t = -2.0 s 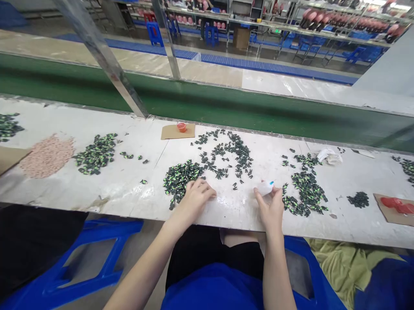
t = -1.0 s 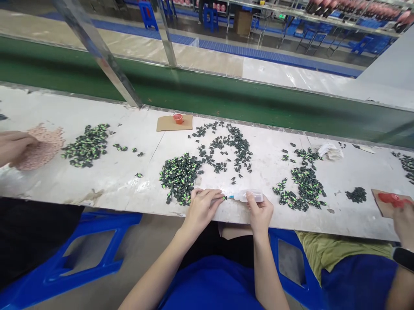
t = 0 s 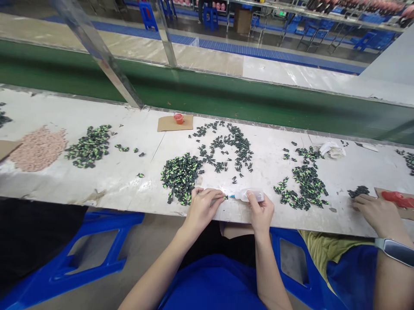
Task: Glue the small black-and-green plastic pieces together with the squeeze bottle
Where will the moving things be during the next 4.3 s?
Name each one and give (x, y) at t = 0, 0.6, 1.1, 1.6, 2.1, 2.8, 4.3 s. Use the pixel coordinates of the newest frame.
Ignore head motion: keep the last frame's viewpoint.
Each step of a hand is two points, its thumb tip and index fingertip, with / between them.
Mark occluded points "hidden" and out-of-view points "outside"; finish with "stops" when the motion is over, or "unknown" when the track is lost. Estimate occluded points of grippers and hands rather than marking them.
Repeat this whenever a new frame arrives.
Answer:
translucent squeeze glue bottle with blue tip: (250, 196) (249, 196) (250, 197) (269, 185) (262, 180) stops
small black-and-green plastic piece: (226, 197) (226, 197) (226, 197) (226, 197) (226, 195) (221, 193) (225, 210)
small black plastic piece: (234, 183) (234, 183) (234, 183) (234, 183) (234, 183) (228, 192) (227, 210)
left hand: (222, 197)/(223, 197) (222, 197)/(224, 197) (223, 197)/(223, 197) (223, 199)/(224, 196) (220, 195)/(225, 194) (215, 192)/(221, 192) (220, 206)/(228, 208)
right hand: (249, 191)/(250, 200) (248, 192)/(248, 200) (250, 193)/(250, 202) (258, 186)/(273, 183) (248, 186)/(254, 183) (230, 192)/(227, 189) (226, 211)/(227, 200)

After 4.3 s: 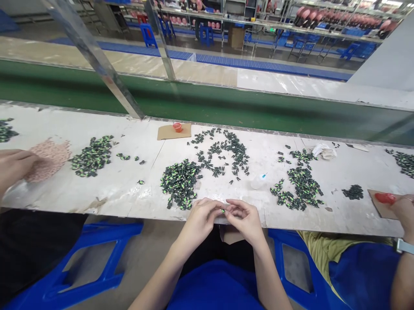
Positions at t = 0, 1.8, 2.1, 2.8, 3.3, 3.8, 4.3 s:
translucent squeeze glue bottle with blue tip: (257, 182) (265, 185) (271, 193) (249, 200) (241, 199) stops
left hand: (218, 209)/(226, 210) (218, 198)/(220, 201) (217, 203)/(218, 196) (216, 205)/(219, 201) stops
right hand: (224, 213)/(224, 203) (259, 189)/(264, 185) (266, 193)/(272, 187) (249, 193)/(250, 204) (241, 192)/(241, 204) (240, 192)/(243, 205) (242, 192)/(245, 206)

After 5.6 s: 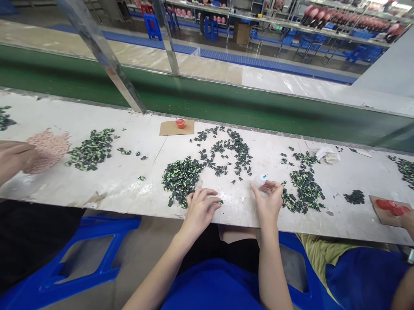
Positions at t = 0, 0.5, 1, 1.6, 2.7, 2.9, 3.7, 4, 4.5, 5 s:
small black-and-green plastic piece: (221, 202) (213, 200) (215, 199) (220, 201) (223, 205) (226, 208) (229, 214) (230, 216) (230, 220) hidden
small black plastic piece: (234, 182) (235, 181) (230, 194) (226, 202) (225, 205) (227, 208) (230, 214) (231, 216) (232, 220) hidden
left hand: (217, 203)/(221, 203) (208, 199)/(213, 200) (210, 200)/(214, 200) (216, 202)/(220, 201) (217, 203)/(225, 206) (218, 204)/(227, 207) (218, 210)/(230, 213) (224, 209)/(229, 216) (224, 214)/(229, 221) (193, 195)/(196, 193)
right hand: (253, 185)/(269, 185) (241, 189)/(227, 183) (227, 197)/(227, 195) (228, 200)/(225, 198) (226, 209)/(225, 209) (227, 210)/(230, 205) (228, 217)/(229, 211) (230, 219)/(228, 214) (229, 223)/(229, 219) (279, 200)/(278, 197)

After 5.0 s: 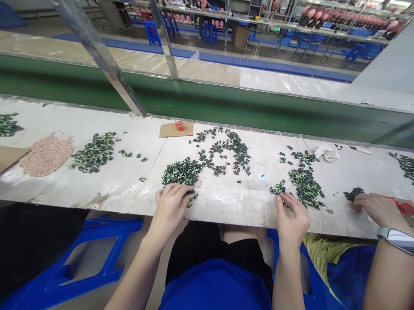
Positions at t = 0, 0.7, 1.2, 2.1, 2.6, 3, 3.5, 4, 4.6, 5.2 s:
translucent squeeze glue bottle with blue tip: (257, 182) (260, 185) (270, 200) (240, 199) (239, 199) (239, 198) (240, 199) (240, 199) (263, 183) (265, 185)
small black-and-green plastic piece: hidden (195, 194) (217, 200) (218, 201) (218, 201) (218, 201) (218, 201) (218, 201) (218, 202) (216, 198)
left hand: (192, 194)/(195, 193) (195, 194)/(197, 198) (220, 204)/(217, 202) (214, 200)/(216, 200) (213, 200)/(215, 200) (213, 201)/(215, 200) (214, 200)/(215, 200) (213, 200)/(215, 200) (216, 202)/(219, 202) (211, 198)/(215, 199)
right hand: (277, 197)/(276, 195) (250, 186)/(261, 186) (267, 199)/(265, 194) (238, 195)/(237, 200) (237, 194)/(237, 200) (237, 194)/(237, 201) (239, 194)/(238, 201) (239, 194)/(241, 203) (256, 181)/(275, 184) (239, 183)/(236, 181)

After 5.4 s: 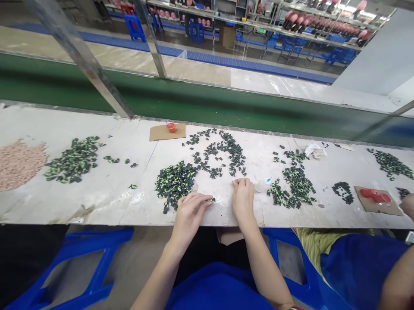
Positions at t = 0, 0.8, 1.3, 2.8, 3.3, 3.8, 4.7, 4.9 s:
translucent squeeze glue bottle with blue tip: (261, 185) (261, 185) (261, 185) (261, 185) (261, 185) (270, 188) (249, 196) (250, 196)
small black-and-green plastic piece: (213, 200) (221, 197) (224, 198) (234, 210) hidden hidden hidden hidden
small black plastic piece: (235, 184) (230, 197) (227, 198) (236, 210) hidden hidden hidden hidden
left hand: (208, 200)/(212, 200) (216, 198)/(221, 197) (218, 197)/(224, 197) (228, 206)/(235, 204) (197, 170)/(200, 169) (207, 173)/(211, 175) (221, 200)/(223, 191) (220, 199)/(223, 193)
right hand: (237, 180)/(232, 183) (230, 198)/(229, 194) (228, 198)/(223, 202) (237, 211)/(237, 213) (273, 193)/(279, 184) (260, 189)/(269, 190) (246, 191)/(248, 196) (247, 191)/(247, 196)

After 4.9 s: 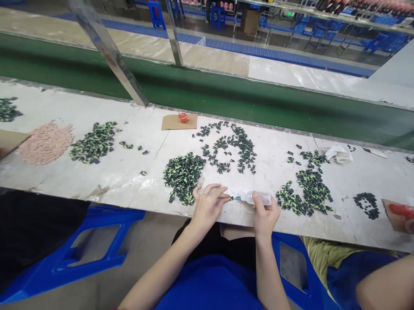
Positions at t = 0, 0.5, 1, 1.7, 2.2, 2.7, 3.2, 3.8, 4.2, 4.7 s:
translucent squeeze glue bottle with blue tip: (257, 198) (255, 198) (256, 198) (261, 199) (270, 175) stops
small black-and-green plastic piece: (231, 198) (231, 198) (231, 198) (231, 198) (232, 198) (221, 195) (217, 190) (220, 190) (225, 191) (227, 196)
small black plastic piece: hidden hidden hidden hidden hidden hidden (230, 170) (231, 175) (231, 191) (229, 196)
left hand: (226, 197)/(229, 191) (225, 196)/(228, 192) (225, 197)/(229, 193) (225, 198)/(229, 194) (227, 199)/(231, 199) (213, 194)/(220, 195) (210, 192)/(216, 191) (214, 192)/(218, 191) (218, 191)/(224, 191) (220, 194)/(227, 194)
right hand: (255, 192)/(254, 197) (253, 191)/(253, 198) (253, 192)/(254, 199) (260, 192)/(260, 196) (264, 176)/(279, 176) (226, 167)/(224, 168) (231, 170)/(228, 170) (233, 174)/(231, 177) (230, 191)/(233, 188) (229, 196)/(229, 195)

